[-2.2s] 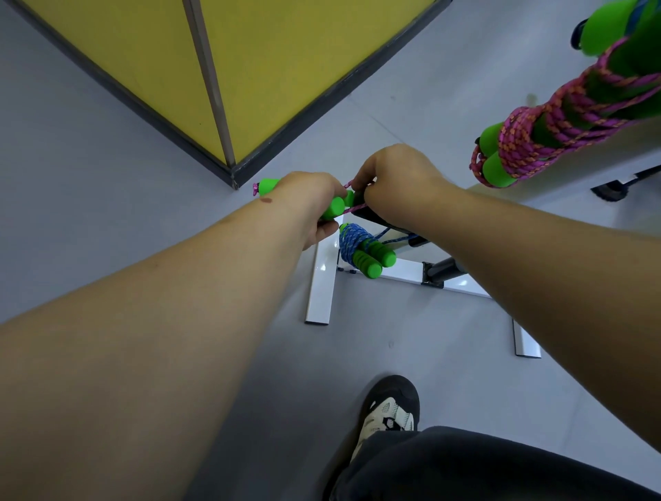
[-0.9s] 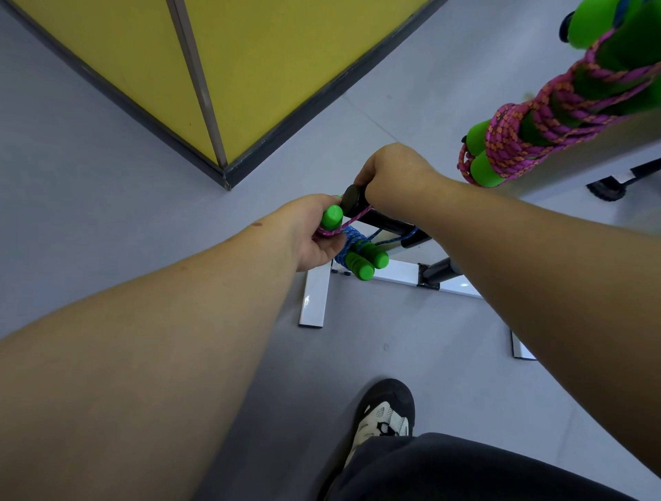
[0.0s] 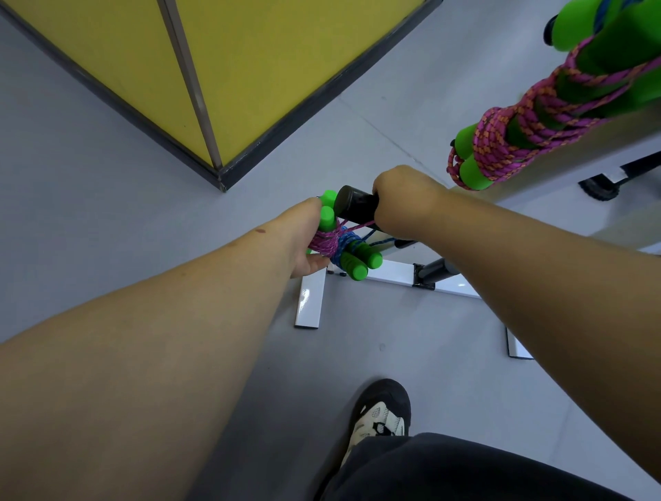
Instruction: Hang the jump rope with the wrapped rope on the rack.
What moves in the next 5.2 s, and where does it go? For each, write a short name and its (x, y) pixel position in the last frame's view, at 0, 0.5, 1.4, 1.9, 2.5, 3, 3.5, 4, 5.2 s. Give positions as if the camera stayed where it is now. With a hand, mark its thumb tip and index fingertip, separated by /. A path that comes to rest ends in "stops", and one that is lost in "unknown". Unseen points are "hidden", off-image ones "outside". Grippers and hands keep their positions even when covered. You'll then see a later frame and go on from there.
green-handled jump rope with magenta cord: (326, 238) (350, 245) (342, 249) (265, 224) hidden hidden hidden hidden hidden
left hand: (327, 220)/(336, 221) (332, 236)/(348, 213) (337, 256)/(336, 233) (252, 207)/(264, 194) unknown
right hand: (386, 212)/(383, 207) (394, 209)/(372, 193) (394, 203)/(373, 189) (332, 153)/(323, 154) unknown

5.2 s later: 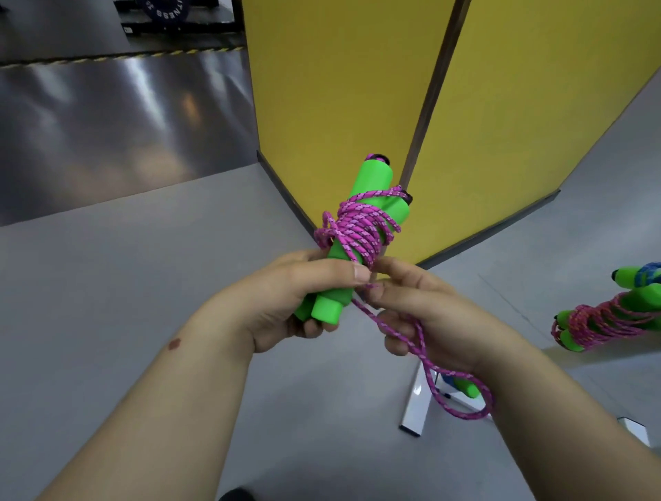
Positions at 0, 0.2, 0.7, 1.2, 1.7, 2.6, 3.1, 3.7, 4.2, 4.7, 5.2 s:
green-handled jump rope with magenta cord: (358, 232) (362, 231) (344, 232) (364, 236) (404, 293) (417, 333) (394, 312) (397, 325) (441, 351) (450, 361) (460, 364)
left hand: (368, 286)/(371, 282) (367, 282)/(365, 288) (362, 254)/(320, 258) (361, 251)/(332, 242) (376, 296)/(402, 267) (420, 313)/(402, 257) (381, 268)/(382, 244) (379, 270)/(375, 260) (438, 315)/(430, 304) (446, 330)/(439, 314) (453, 340)/(463, 323)
right hand: (366, 298)/(348, 273) (353, 304)/(335, 303) (369, 284)/(389, 308) (381, 285)/(380, 294) (396, 272)/(394, 260) (396, 255)/(406, 276) (413, 257)/(407, 250) (433, 292)/(413, 281) (470, 327)/(455, 306) (476, 340)/(477, 329) (477, 329)/(486, 343)

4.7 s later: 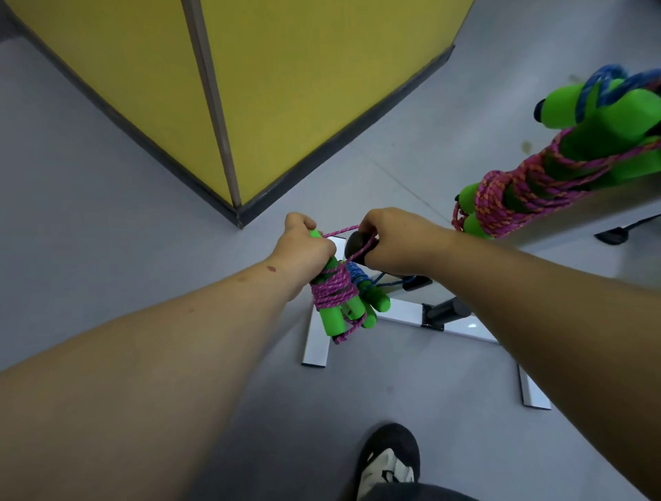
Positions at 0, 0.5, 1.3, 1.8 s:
green-handled jump rope with magenta cord: (335, 288) (347, 288) (363, 298) (360, 296)
left hand: (325, 248)/(315, 228) (337, 257)/(347, 232) (354, 273)/(364, 241) (345, 277)/(362, 237)
right hand: (361, 253)/(364, 237) (361, 238)/(376, 253) (407, 265)/(412, 256) (412, 263)/(417, 258)

